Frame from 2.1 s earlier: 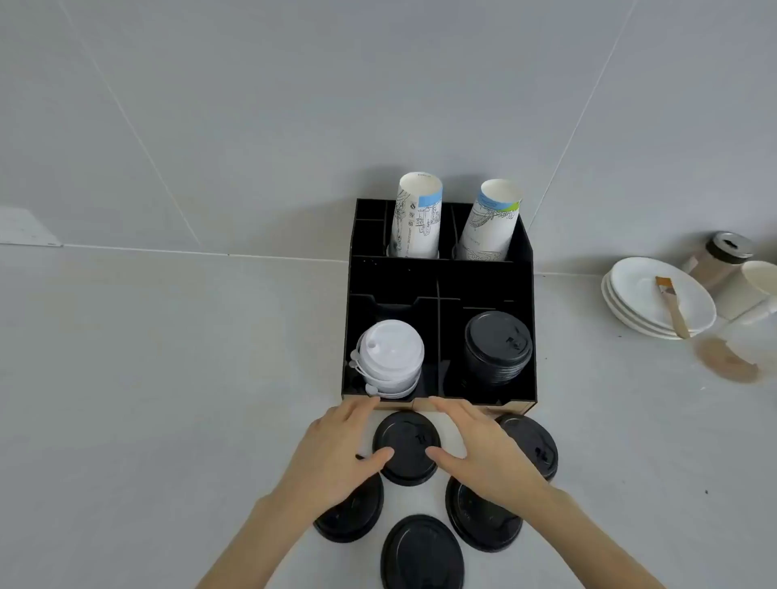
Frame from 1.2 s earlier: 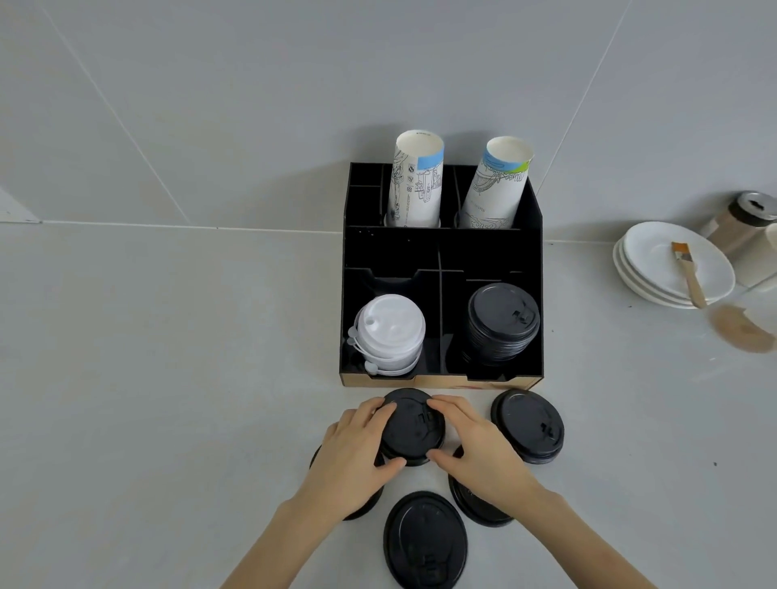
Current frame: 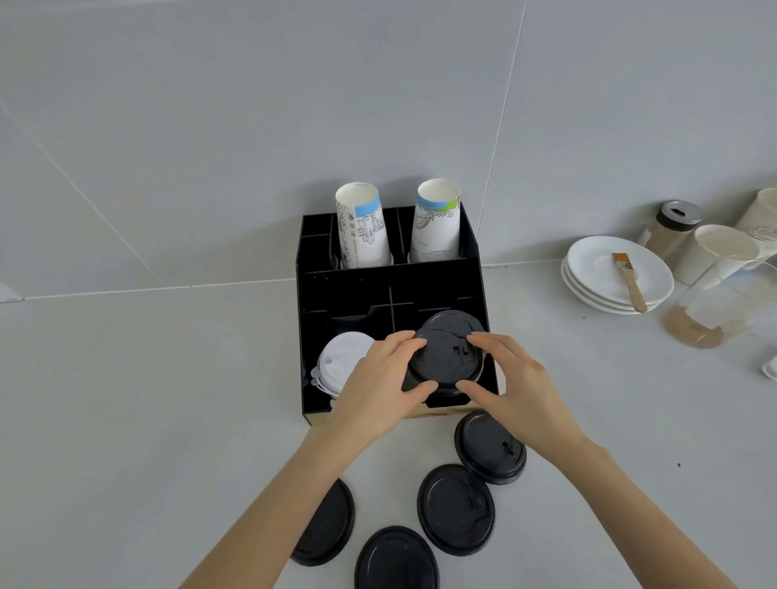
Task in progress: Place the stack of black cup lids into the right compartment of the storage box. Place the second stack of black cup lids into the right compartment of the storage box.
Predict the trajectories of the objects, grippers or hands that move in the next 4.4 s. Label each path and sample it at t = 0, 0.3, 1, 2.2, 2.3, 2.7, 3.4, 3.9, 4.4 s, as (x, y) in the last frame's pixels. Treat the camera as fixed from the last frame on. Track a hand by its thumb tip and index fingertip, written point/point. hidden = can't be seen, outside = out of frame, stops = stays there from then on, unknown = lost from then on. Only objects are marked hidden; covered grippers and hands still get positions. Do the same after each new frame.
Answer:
stack of black cup lids: (444, 359) (459, 330) (454, 338) (455, 340) (455, 340) (455, 340) (455, 340) hidden hidden
stack of black cup lids: (490, 447) (490, 447) (490, 447) (490, 447) (493, 446) (487, 451) (475, 422) (460, 346) (455, 335)
left hand: (438, 372)/(429, 326) (453, 349)/(442, 303) (444, 354)/(443, 313) (478, 451)/(472, 400) (481, 461)/(471, 407) (477, 462)/(466, 413) (463, 434)/(447, 382) (450, 364)/(431, 319) (443, 349)/(427, 310)
right hand: (459, 375)/(464, 329) (467, 348)/(478, 310) (459, 357)/(476, 323) (501, 452)/(522, 404) (499, 463)/(519, 414) (494, 470)/(507, 422) (489, 445)/(495, 384) (474, 368)/(479, 317) (465, 353)/(469, 311)

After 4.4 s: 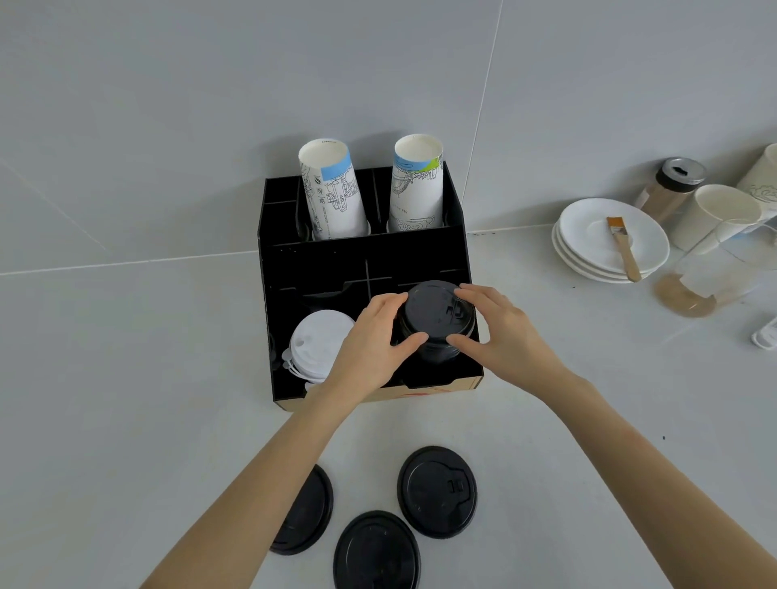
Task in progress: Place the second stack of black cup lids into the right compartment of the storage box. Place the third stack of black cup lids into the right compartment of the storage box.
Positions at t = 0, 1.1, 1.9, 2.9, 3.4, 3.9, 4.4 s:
stack of black cup lids: (437, 492) (437, 492) (438, 488) (437, 341) (436, 310) stops
left hand: (425, 328)/(407, 285) (419, 444)/(414, 394) (430, 518)/(422, 449) (424, 365)/(413, 309) (421, 326)/(414, 282) (423, 328)/(416, 283) (387, 377)/(383, 326)
right hand: (447, 332)/(453, 286) (449, 444)/(448, 384) (453, 514)/(453, 451) (447, 373)/(463, 316) (440, 331)/(459, 287) (443, 337)/(461, 290) (429, 385)/(443, 325)

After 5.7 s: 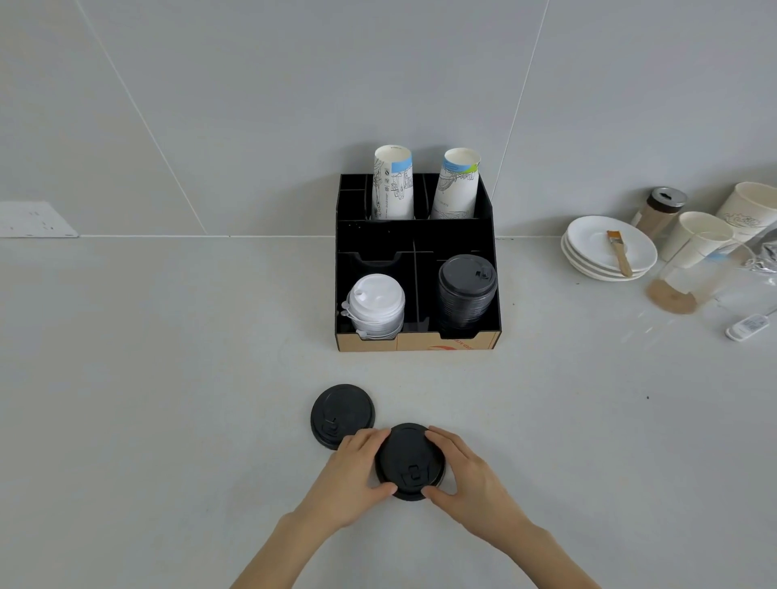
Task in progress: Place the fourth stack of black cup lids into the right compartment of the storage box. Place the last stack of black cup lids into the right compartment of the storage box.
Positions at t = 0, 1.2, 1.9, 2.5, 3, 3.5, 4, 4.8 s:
stack of black cup lids: (409, 461) (454, 316) (469, 275) (467, 282) (463, 275) stops
left hand: (400, 475)/(395, 415) (467, 322)/(440, 274) (471, 280)/(453, 245) (468, 286)/(450, 254) (450, 288)/(434, 254) (368, 349)/(359, 316) (338, 407)/(325, 373) (356, 444)/(341, 380)
right hand: (421, 478)/(421, 423) (468, 331)/(477, 292) (490, 278)/(488, 247) (486, 286)/(485, 256) (474, 283)/(472, 253) (400, 347)/(392, 313) (362, 407)/(356, 374) (358, 434)/(351, 382)

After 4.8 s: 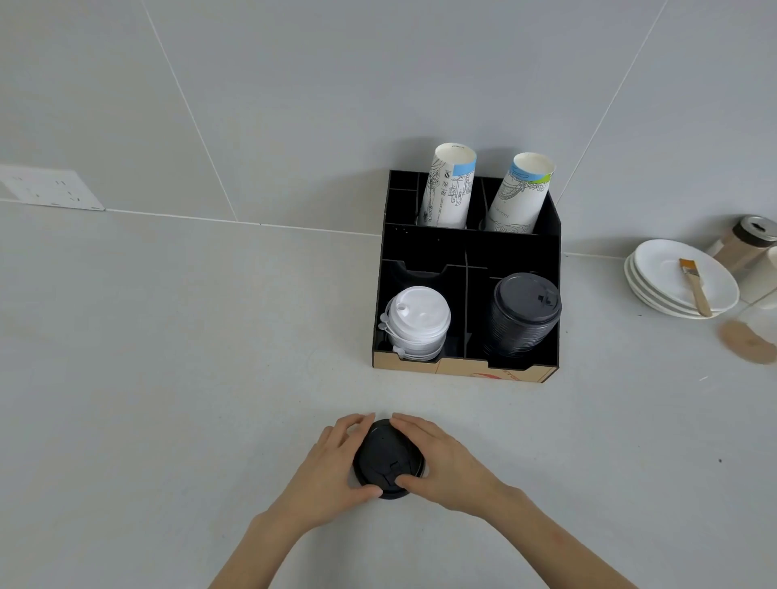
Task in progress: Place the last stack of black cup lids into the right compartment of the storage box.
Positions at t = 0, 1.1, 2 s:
stack of black cup lids: (388, 458) (484, 362) (537, 291)
left hand: (391, 483)/(377, 405) (480, 382)/(466, 323) (532, 309)/(511, 267)
right hand: (394, 471)/(388, 408) (506, 382)/(509, 331) (552, 308)/(562, 264)

